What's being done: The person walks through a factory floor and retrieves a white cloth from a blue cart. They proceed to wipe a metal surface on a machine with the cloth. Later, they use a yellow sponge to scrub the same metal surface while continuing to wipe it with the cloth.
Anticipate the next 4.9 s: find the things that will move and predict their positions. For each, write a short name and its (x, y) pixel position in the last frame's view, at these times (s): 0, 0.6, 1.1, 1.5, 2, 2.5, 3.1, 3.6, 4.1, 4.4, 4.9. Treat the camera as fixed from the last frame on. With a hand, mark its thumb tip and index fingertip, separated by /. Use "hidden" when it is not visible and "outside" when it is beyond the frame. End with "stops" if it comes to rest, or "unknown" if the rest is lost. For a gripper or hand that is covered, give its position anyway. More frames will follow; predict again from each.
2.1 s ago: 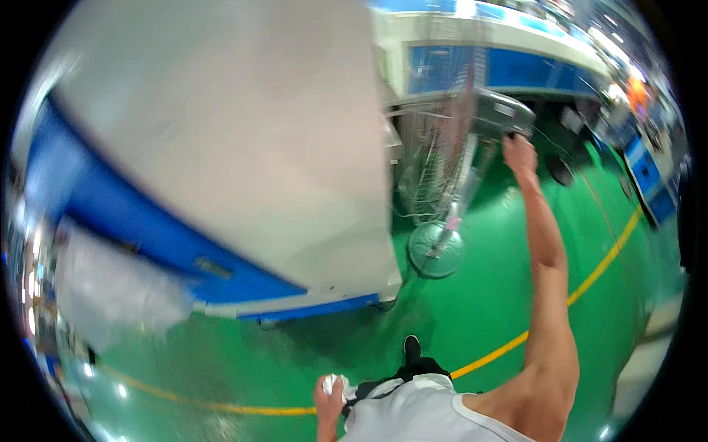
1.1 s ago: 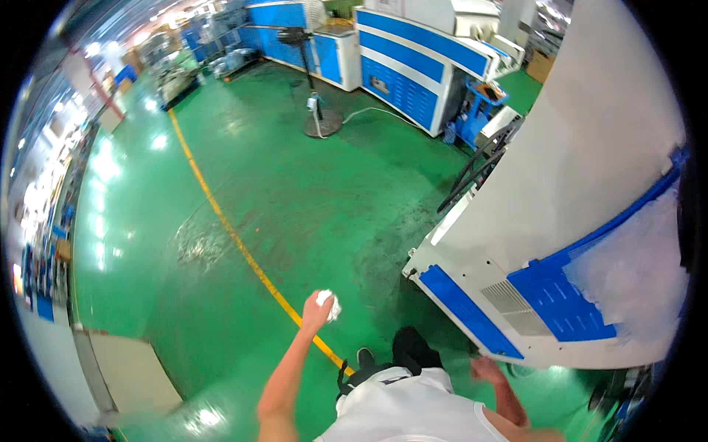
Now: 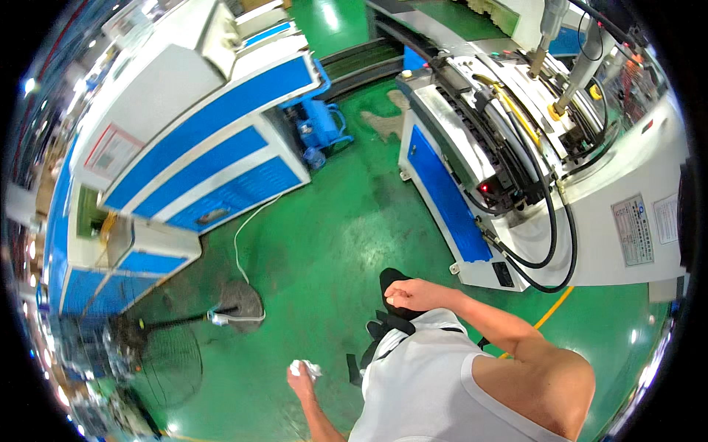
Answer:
white cloth: (305, 369) (320, 132) (368, 67) (378, 63) (386, 58) (429, 32) (457, 44) (453, 49) (456, 47) stops
left hand: (302, 364)/(302, 365) (320, 133)/(318, 134) (370, 66)/(369, 70) (381, 62)/(379, 64) (389, 60)/(386, 62) (429, 35)/(432, 35) (448, 44)/(456, 45) (439, 45)/(447, 50) (445, 47)/(451, 48) stops
right hand: (391, 301)/(390, 297) (368, 129)/(369, 134) (394, 86)/(395, 87) (412, 79)/(416, 82) (406, 56)/(411, 60) (413, 41)/(415, 45) (423, 70)/(422, 73) (455, 115)/(454, 117) (441, 127)/(438, 128) stops

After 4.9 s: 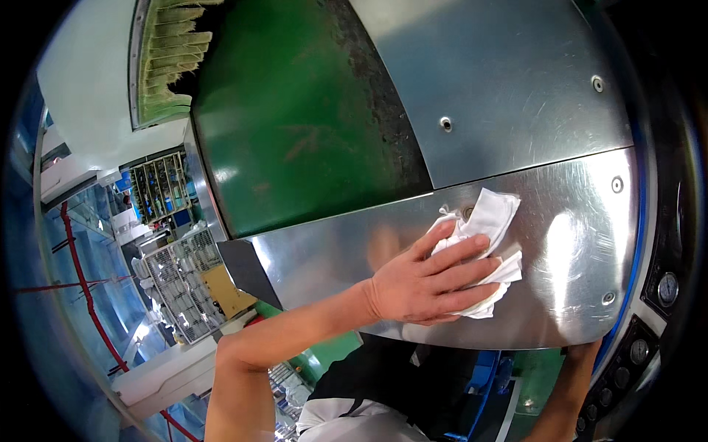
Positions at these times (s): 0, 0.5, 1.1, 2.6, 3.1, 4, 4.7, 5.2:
white cloth: (478, 252) (484, 262) (445, 253) (406, 339) (406, 339) (416, 303) (424, 313) (425, 311)
translucent white plastic jug: hidden hidden hidden outside (468, 430) (466, 408) (458, 413) (443, 422)
left hand: (469, 313)/(494, 285) (456, 316)/(490, 291) (430, 293)/(453, 272) outside (397, 350)/(398, 328) (421, 315)/(427, 291) (419, 338)/(426, 312) (418, 339)/(426, 315)
right hand: (602, 306)/(593, 297) (592, 314)/(585, 305) (544, 251)/(545, 253) outside (448, 437)/(486, 433) (448, 397)/(486, 403) (438, 379)/(467, 397) (429, 379)/(449, 408)

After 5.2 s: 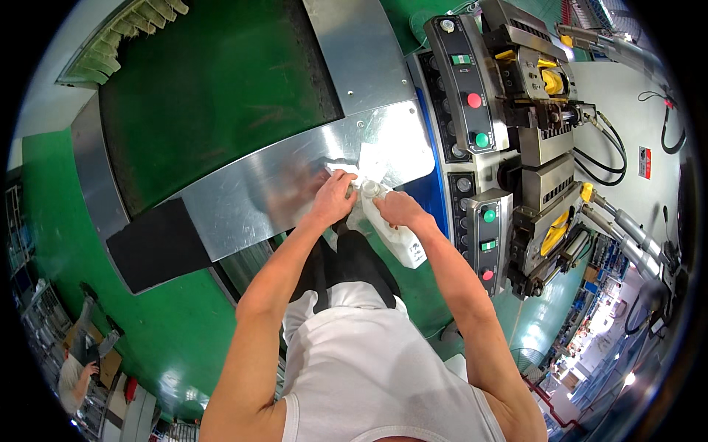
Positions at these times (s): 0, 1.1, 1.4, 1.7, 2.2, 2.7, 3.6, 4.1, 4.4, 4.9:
translucent white plastic jug: (394, 223) (394, 223) (394, 223) (393, 223) (387, 218) (401, 222) (411, 243) (413, 247) (403, 235) (375, 201)
left hand: (355, 193)/(355, 178) (356, 193)/(361, 174) (355, 190)/(360, 173) (355, 178)/(359, 160) (345, 168)/(347, 150) (395, 206)/(397, 191) (395, 228)/(413, 211) (399, 238)/(416, 219) (336, 194)/(342, 176) (237, 214)/(236, 202)
right hand: (375, 199)/(390, 218) (376, 201)/(389, 219) (375, 201)/(389, 220) (380, 204)/(393, 220) (386, 214)/(396, 221) (395, 227)/(401, 229) (410, 239)/(408, 249) (410, 249)/(409, 255) (403, 237)/(397, 243) (376, 200)/(375, 196)

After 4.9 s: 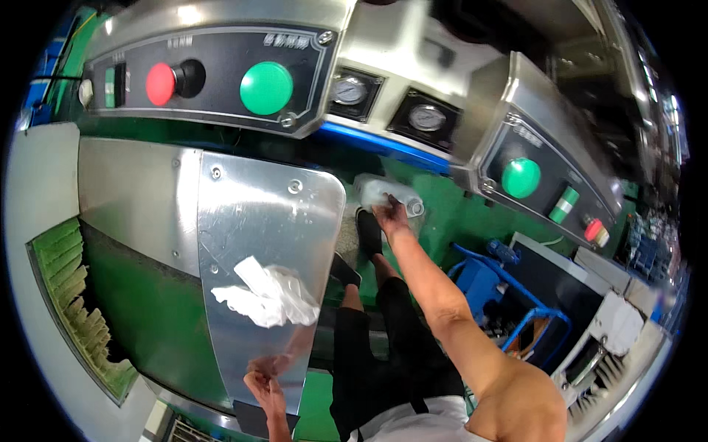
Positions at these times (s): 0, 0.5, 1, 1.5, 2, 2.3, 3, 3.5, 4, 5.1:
white cloth: (269, 295) (269, 295) (269, 295) (257, 293) (218, 264) (232, 268) (244, 295) stops
translucent white plastic jug: (388, 197) (359, 159) hidden hidden hidden hidden (398, 278) hidden hidden hidden
yellow U-shaped mold insert: outside outside outside outside outside outside outside (562, 3) hidden (246, 344)
left hand: (272, 379)/(261, 375) (270, 375)/(263, 379) (280, 372)/(270, 367) (279, 365)/(270, 362) (279, 363)/(270, 359) (276, 364)/(271, 360) (270, 347)/(262, 339) (319, 371)/(308, 366) (338, 371)/(322, 365) (258, 378)/(217, 366)
right hand: (388, 195)/(384, 192) (352, 156)/(351, 152) (368, 259)/(369, 246) (300, 292)/(286, 290) (247, 263)/(219, 251) (260, 281)/(249, 268) unknown

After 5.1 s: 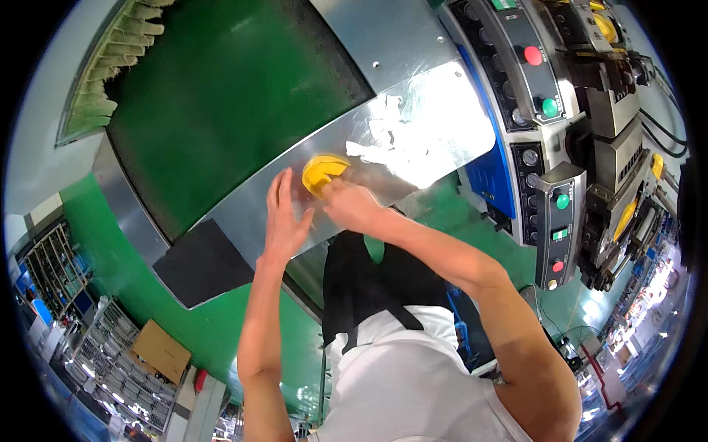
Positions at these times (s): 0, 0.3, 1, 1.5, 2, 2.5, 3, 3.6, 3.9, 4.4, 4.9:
white cloth: (382, 135) (381, 132) (380, 135) (374, 132) (381, 126) (375, 133) (381, 136) (417, 137) (404, 136) (401, 131) (411, 141)
yellow U-shaped mold insert: (323, 173) (323, 174) (373, 154) (378, 150) (383, 147) (378, 147) (383, 149) (381, 150) (384, 145) (383, 142) (375, 144)
left hand: (307, 209)/(289, 169) (317, 200)/(321, 152) (380, 170)/(368, 134) (381, 167)/(370, 132) (388, 171)/(371, 127) (383, 163)/(370, 121) (388, 166)/(377, 122) (392, 167)/(374, 128) (389, 170)/(381, 126) (388, 166)/(380, 124) (388, 165)/(371, 132)
right hand: (331, 205)/(330, 194) (393, 149)/(393, 121) (378, 149)/(386, 134) (384, 140)/(382, 133) (391, 131)/(393, 126) (386, 136)/(386, 130) (390, 136)/(390, 131) (387, 132)/(388, 129) (390, 163)/(391, 160) (386, 156)/(389, 152) (376, 135)/(380, 133)

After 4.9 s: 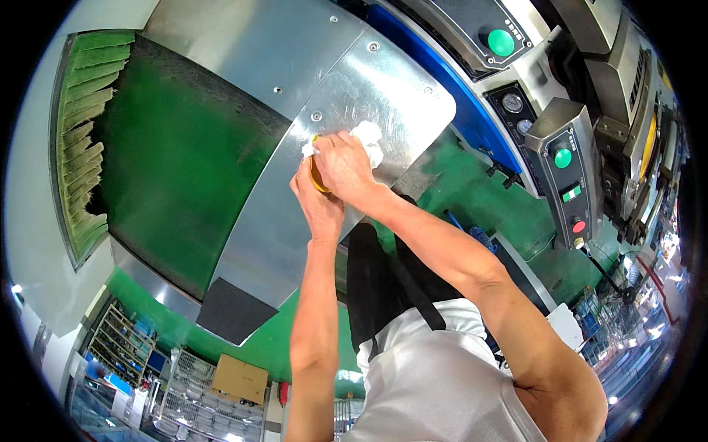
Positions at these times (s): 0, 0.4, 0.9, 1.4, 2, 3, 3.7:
right hand: (318, 159)/(322, 154) (318, 176)/(317, 169) (322, 174)/(326, 169) (325, 171)/(330, 168) (338, 172)/(338, 170) (329, 157)/(333, 153) (336, 169)/(343, 166)

